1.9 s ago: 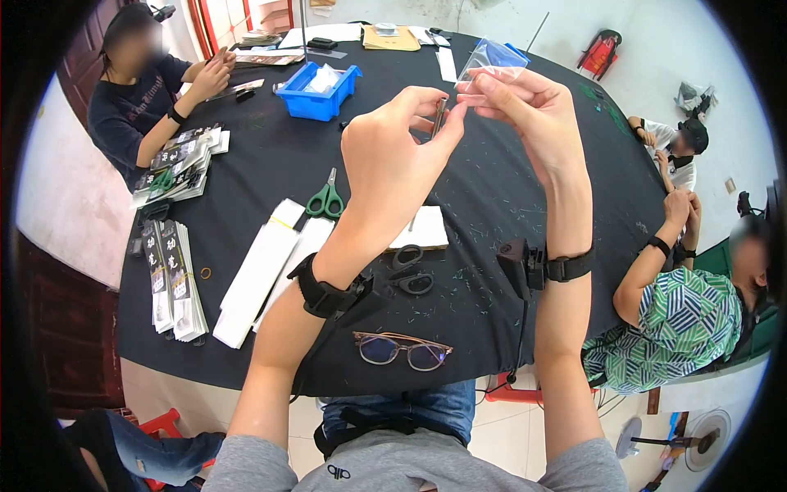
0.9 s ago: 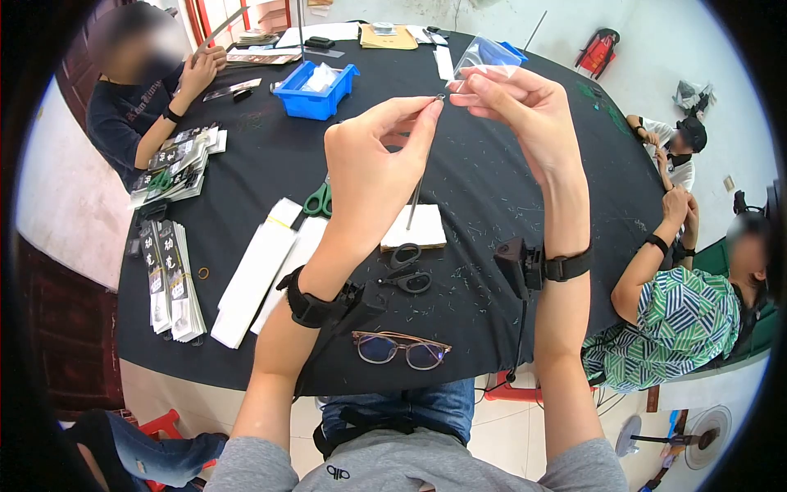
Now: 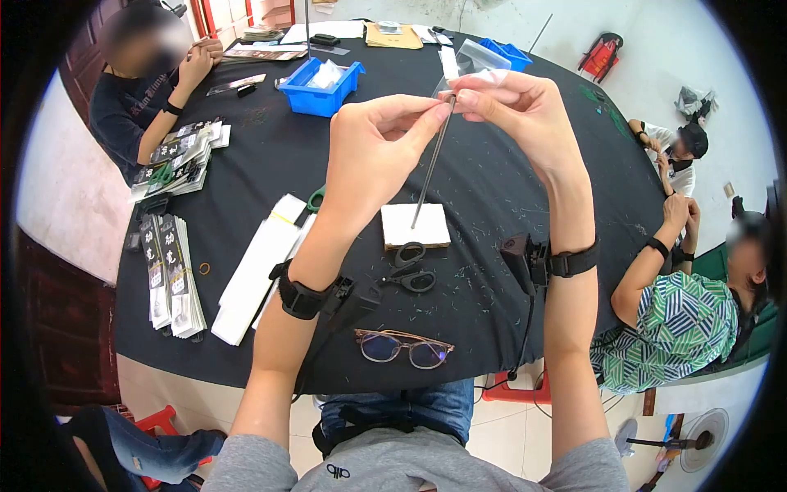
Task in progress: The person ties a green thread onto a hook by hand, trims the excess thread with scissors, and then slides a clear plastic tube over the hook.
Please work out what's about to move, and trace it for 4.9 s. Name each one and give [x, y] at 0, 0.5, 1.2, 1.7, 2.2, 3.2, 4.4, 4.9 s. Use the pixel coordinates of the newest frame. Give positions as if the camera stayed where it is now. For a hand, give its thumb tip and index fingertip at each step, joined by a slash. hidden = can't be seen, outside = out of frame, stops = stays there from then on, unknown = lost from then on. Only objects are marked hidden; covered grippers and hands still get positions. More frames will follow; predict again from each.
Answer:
clear plastic sleeve: [480, 59] [451, 79] [434, 143] [426, 129] hidden hidden [268, 179] [268, 179]
left hand: [440, 112]/[441, 105] [408, 124]/[411, 117] [438, 107]/[438, 96] [455, 78]/[450, 69] outside [320, 158]/[308, 160] unknown
right hand: [465, 97]/[454, 82] [440, 148]/[434, 137] [415, 212]/[413, 209] [419, 225]/[419, 198] [496, 235]/[489, 220] [554, 312]/[548, 302] [603, 343]/[603, 331] [529, 283]/[527, 276]

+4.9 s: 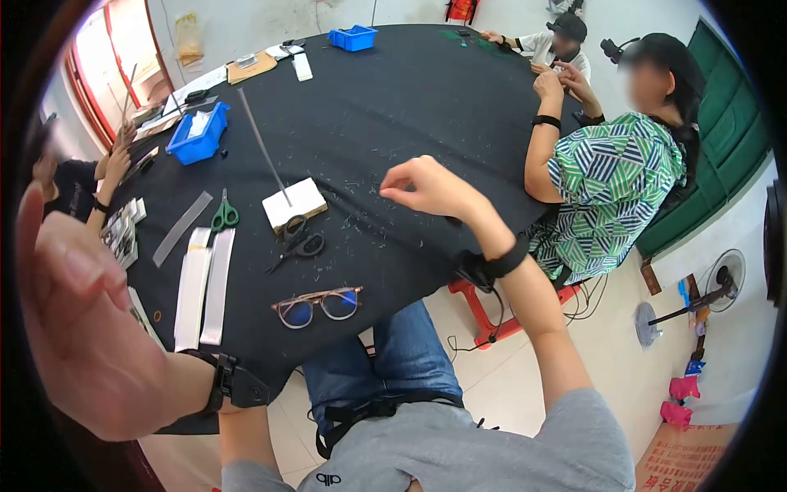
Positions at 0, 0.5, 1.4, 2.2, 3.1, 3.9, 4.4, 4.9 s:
small hook with green thread: hidden hidden hidden hidden [364, 126] [370, 143] [376, 170] [378, 155]
left hand: [38, 294]/[44, 224] [169, 129]/[208, 106] [116, 157]/[138, 123] [130, 161]/[157, 127] [293, 123]/[309, 109] [359, 159]/[364, 159] [357, 142]/[363, 153] [361, 148]/[367, 156]
right hand: [388, 193]/[388, 190] [380, 150]/[382, 149] [391, 152]/[391, 146] [391, 153]/[394, 151] [369, 127]/[370, 119] [379, 137]/[378, 124] [384, 176]/[389, 161] [393, 150]/[363, 170]

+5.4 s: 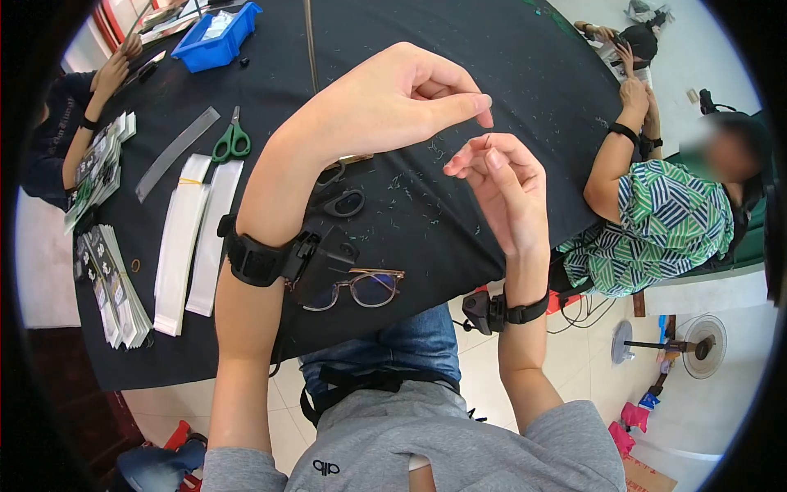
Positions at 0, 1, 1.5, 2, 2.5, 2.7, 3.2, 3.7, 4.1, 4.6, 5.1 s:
small hook with green thread: [489, 140] [494, 133] [482, 141] [473, 159] [417, 187] [398, 195] [405, 203] [426, 193] [535, 151] [452, 193] [506, 176]
left hand: [485, 109]/[476, 118] [477, 108]/[467, 120] [480, 99]/[475, 110] [484, 47]/[501, 80] [502, 48]/[521, 81] [501, 51]/[520, 85] unknown
right hand: [496, 152]/[471, 137] [503, 148]/[499, 123] [486, 143]/[478, 143] [476, 163]/[470, 165] [421, 183]/[415, 184] [405, 190]/[398, 193] [411, 200]/[403, 204] [437, 196]/[433, 192] [560, 149]/[559, 146] [461, 197]/[466, 194] [509, 195]/[516, 190]

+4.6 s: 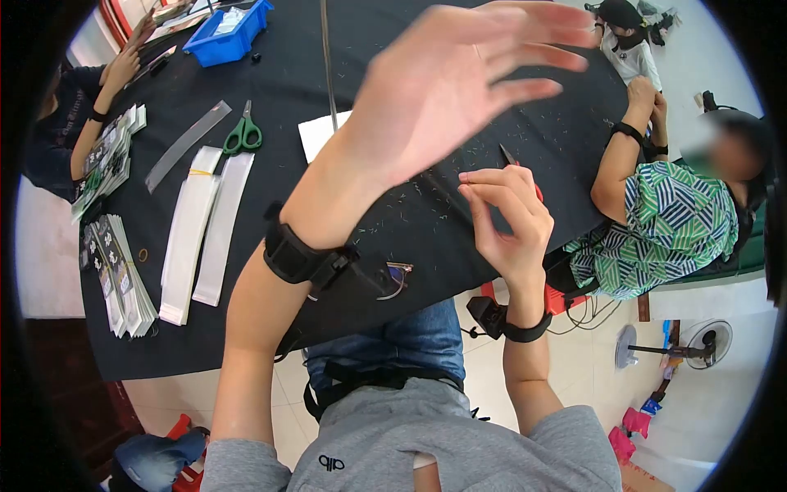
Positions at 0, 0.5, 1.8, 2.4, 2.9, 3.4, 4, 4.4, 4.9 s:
red-handled pliers: [520, 175] [520, 175] [520, 175] [520, 175] [520, 175] [520, 175] [520, 175] [517, 177] [476, 184]
small hook with green thread: [462, 183] [515, 169] [525, 174] [572, 153] [573, 157] [569, 157] [530, 117] [340, 182] [331, 196]
left hand: [505, 35]/[583, 45] [509, 167]/[499, 159] [511, 178]/[503, 174] [538, 152]/[543, 146] [544, 157]/[552, 151] [536, 159]/[547, 153] [512, 128]/[508, 123] [332, 191]/[339, 186] [321, 207]/[329, 200]
right hand: [470, 190]/[476, 187] [518, 188]/[524, 183] [523, 184]/[539, 178] [556, 166]/[593, 160] [559, 163]/[582, 161] [566, 161]/[586, 155] [553, 175]/[565, 173] [509, 186]/[526, 184] [463, 207]/[465, 204]

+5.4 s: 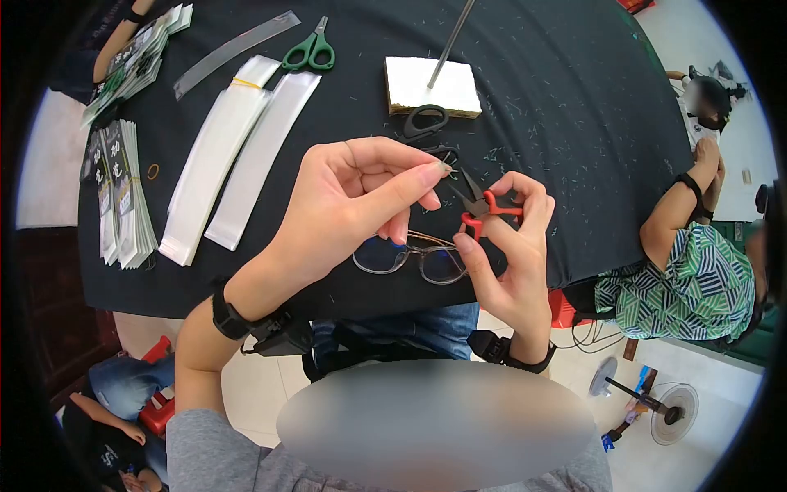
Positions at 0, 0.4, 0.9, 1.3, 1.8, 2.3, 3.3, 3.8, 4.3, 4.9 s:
red-handled pliers: [487, 209] [483, 205] [482, 203] [480, 203] [576, 185] [584, 196] [582, 204] stops
black scissors: [425, 138] [425, 138] [425, 138] [425, 138] [425, 138] [425, 138] [433, 141] [533, 169] [466, 173] [463, 173]
small hook with green thread: [448, 167] [447, 169] [445, 165] [441, 166] [436, 163] [433, 155] [421, 139] [427, 142] [431, 151] [428, 156]
left hand: [426, 174]/[436, 169] [430, 179]/[438, 170] [429, 178]/[435, 168] [429, 183]/[432, 172] [423, 173]/[425, 167] [418, 169]/[419, 163] [407, 148]/[409, 141] [408, 156]/[414, 146] [413, 165]/[418, 152] [415, 172]/[421, 158]
right hand: [456, 246]/[471, 234] [455, 239]/[468, 227] [463, 230]/[476, 227] [463, 231]/[476, 225] [569, 194]/[573, 199] [584, 196]/[591, 201] [456, 148]/[443, 119] [472, 208]/[514, 164] [429, 215]/[481, 173] [431, 209]/[485, 183]

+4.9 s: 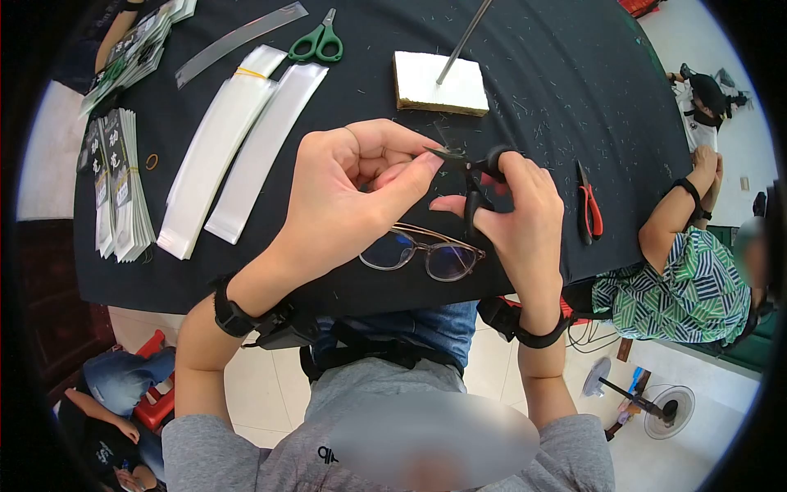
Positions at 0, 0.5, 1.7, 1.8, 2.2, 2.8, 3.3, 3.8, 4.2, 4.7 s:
black scissors: [471, 171] [470, 172] [479, 172] [485, 171] [467, 173] [507, 167] [467, 172] [489, 174] [470, 175] [487, 178]
right hand: [440, 206]/[495, 181] [444, 204]/[496, 189] [437, 205]/[495, 178] [433, 209]/[498, 171] [425, 213]/[488, 179] [452, 194]/[510, 177] [425, 206]/[488, 184] [448, 199]/[505, 189] [428, 207]/[492, 183] [456, 191]/[501, 197]

